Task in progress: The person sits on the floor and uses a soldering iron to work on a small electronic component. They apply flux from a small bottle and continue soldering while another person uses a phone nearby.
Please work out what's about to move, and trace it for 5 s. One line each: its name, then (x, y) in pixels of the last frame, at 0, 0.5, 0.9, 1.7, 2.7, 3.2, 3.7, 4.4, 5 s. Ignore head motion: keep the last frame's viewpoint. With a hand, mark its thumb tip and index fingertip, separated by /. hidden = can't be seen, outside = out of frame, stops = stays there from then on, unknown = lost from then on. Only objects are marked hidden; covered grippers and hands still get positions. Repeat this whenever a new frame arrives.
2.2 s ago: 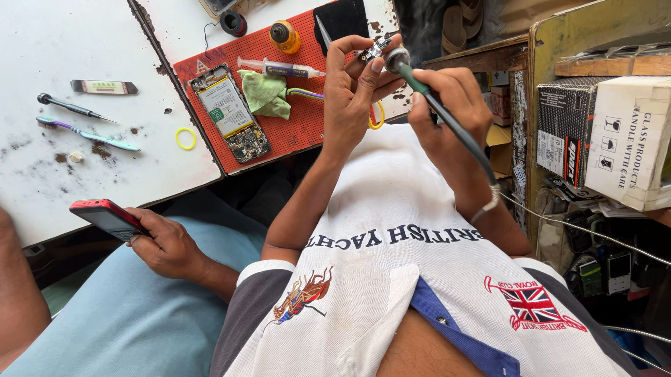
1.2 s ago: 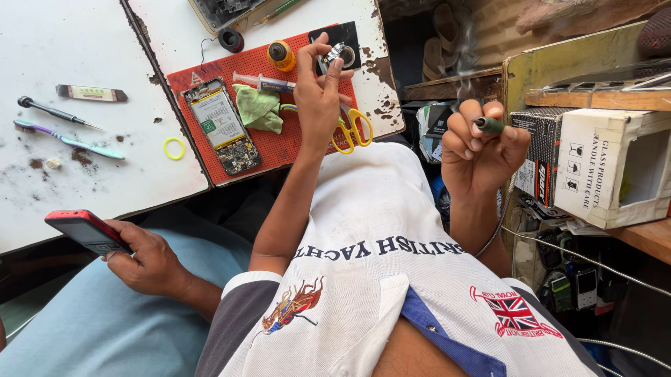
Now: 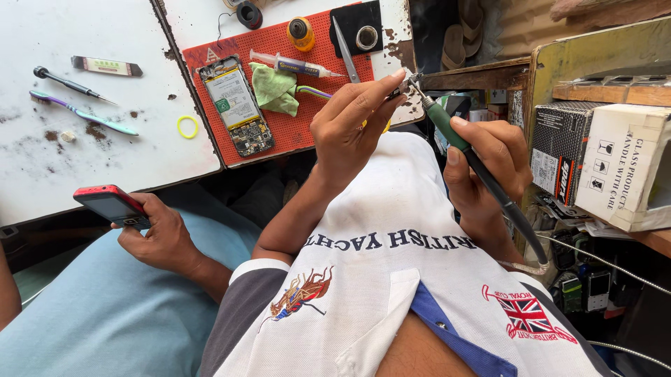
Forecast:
green and black soldering iron: (473, 159) (474, 160) (472, 161) (511, 166) (472, 198) stops
small circuit board: (404, 86) (403, 86) (405, 85) (376, 95) (396, 111) stops
left hand: (402, 100)/(399, 72) (403, 101)/(399, 74) (404, 102)/(400, 73) (384, 104)/(388, 65) (388, 118)/(390, 105) (391, 116)/(395, 103) (393, 119)/(398, 104) (391, 115)/(395, 102) (393, 118)/(399, 98)
right hand: (450, 143)/(462, 122) (451, 145)/(464, 124) (449, 143)/(461, 122) (492, 172)/(508, 139) (450, 200)/(460, 177) (451, 198)/(460, 180) (453, 197)/(463, 178) (448, 195)/(457, 175) (447, 193)/(456, 177)

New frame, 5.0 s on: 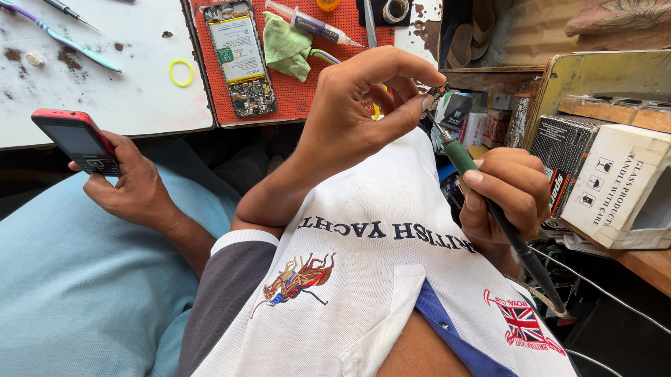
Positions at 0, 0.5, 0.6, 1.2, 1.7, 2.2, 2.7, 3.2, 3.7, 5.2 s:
green and black soldering iron: (488, 199) (486, 200) (488, 201) (487, 202) (488, 202) (510, 205) (494, 208) stops
right hand: (464, 191)/(476, 175) (462, 190)/(474, 177) (464, 190)/(476, 177) (464, 191)/(476, 178) (467, 191)/(477, 177) (489, 199)/(496, 182) (475, 206)/(483, 184) (467, 199)/(477, 183) stops

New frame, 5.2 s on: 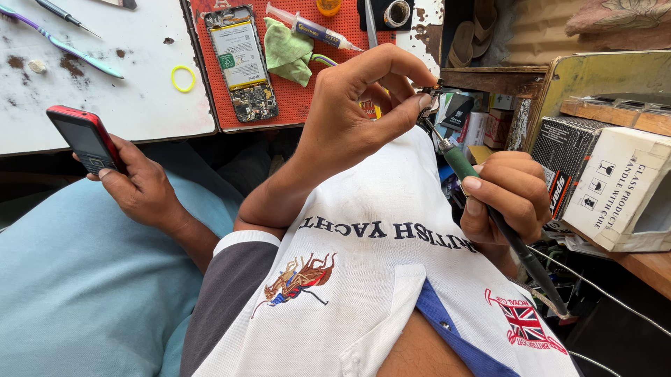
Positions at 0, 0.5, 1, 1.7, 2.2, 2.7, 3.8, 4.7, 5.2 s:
green and black soldering iron: (489, 205) (491, 205) (490, 203) (457, 28) (451, 65) (475, 143) (454, 182) stops
small circuit board: (431, 91) (432, 91) (431, 90) (383, 85) (366, 44) (400, 21) (393, 12) stops
small solder tube with orange label: (396, 14) (396, 14) (396, 14) (396, 14) (405, 65) (402, 102) (408, 95) stops
left hand: (428, 98)/(430, 84) (428, 98)/(431, 81) (427, 96)/(431, 79) (377, 81)/(370, 71) (356, 50)/(364, 45) (387, 27)/(401, 23) (378, 22)/(392, 10) stops
right hand: (465, 195)/(473, 182) (467, 196)/(476, 181) (466, 194)/(476, 181) (420, 33)/(439, 16) (403, 83)/(431, 67) (441, 141)/(456, 126) (415, 144)/(424, 125) (412, 146)/(421, 128) (417, 150)/(424, 134)

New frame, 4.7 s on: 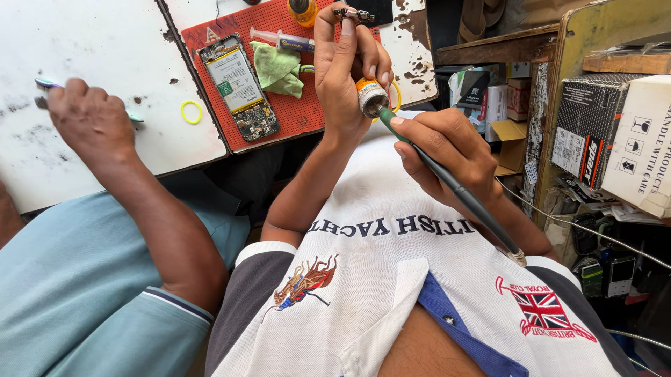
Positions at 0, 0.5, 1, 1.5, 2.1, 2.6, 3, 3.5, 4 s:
green and black soldering iron: (440, 173) (443, 175) (468, 93) (445, 37) (471, 45) (535, 121) (526, 130) (510, 147) (593, 75)
small circuit board: (355, 15) (356, 15) (363, 9) (367, 16) (347, 45) (363, 55) (366, 67) (374, 82) (333, 78)
small solder tube with orange label: (371, 97) (372, 98) (375, 85) (390, 42) stops
left hand: (342, 27)/(356, 13) (343, 30)/(356, 13) (354, 17)/(363, 14) (358, 27)/(362, 22) (336, 55)/(326, 35) (352, 68)/(345, 37) (355, 77)/(350, 43) (366, 94)/(360, 60) (322, 81)/(316, 55)
right hand: (397, 142)/(400, 124) (402, 146)/(405, 128) (438, 100)/(448, 77) (397, 55)/(420, 24) (454, 60)/(462, 21) (572, 147)/(559, 123) (523, 151)/(542, 109) (502, 156)/(510, 122) (636, 55)/(627, 83)

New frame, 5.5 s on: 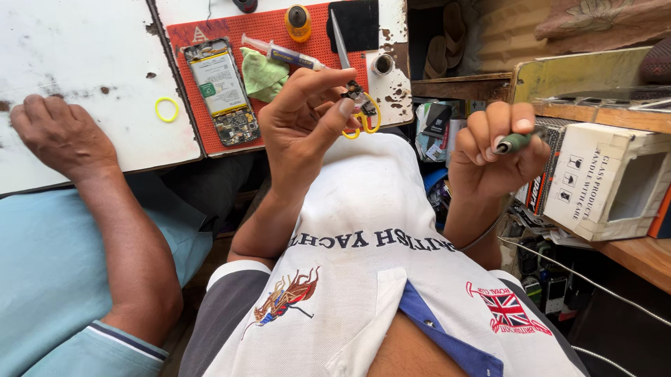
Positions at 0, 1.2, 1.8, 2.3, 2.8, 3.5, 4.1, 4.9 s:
green and black soldering iron: (516, 142) (464, 180) (461, 180) (463, 180) (459, 183) (463, 181) (458, 183) (451, 189)
small circuit board: (359, 97) (376, 107) stops
left hand: (348, 106)/(348, 74) (370, 118)/(373, 91) (372, 117)/(374, 93) (369, 116)/(371, 92) (370, 117)/(372, 92) (369, 117)/(371, 92) (370, 116)/(373, 91) (370, 117)/(368, 86)
right hand: (538, 143)/(521, 136) (428, 167)/(439, 161) (429, 164)/(433, 160) (430, 166)/(436, 162) (427, 170)/(431, 164) (429, 168)/(435, 161) (423, 170)/(430, 164) (425, 176)/(437, 161)

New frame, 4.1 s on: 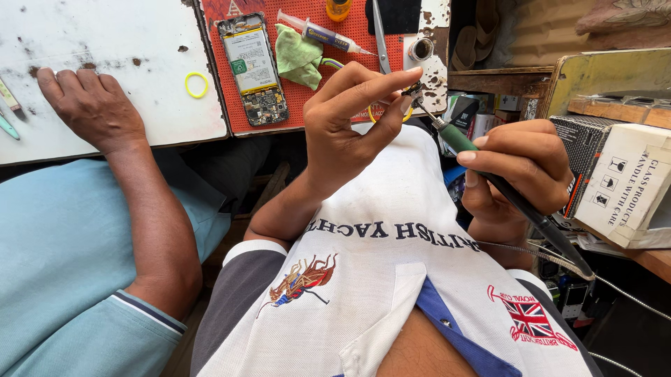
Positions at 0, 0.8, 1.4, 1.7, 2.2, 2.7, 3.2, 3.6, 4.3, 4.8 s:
left hand: (405, 100)/(412, 72) (404, 101)/(407, 67) (405, 103)/(408, 71) (407, 102)/(409, 73) (406, 106)/(407, 78) (405, 112)/(399, 90) (406, 112)/(400, 91) stops

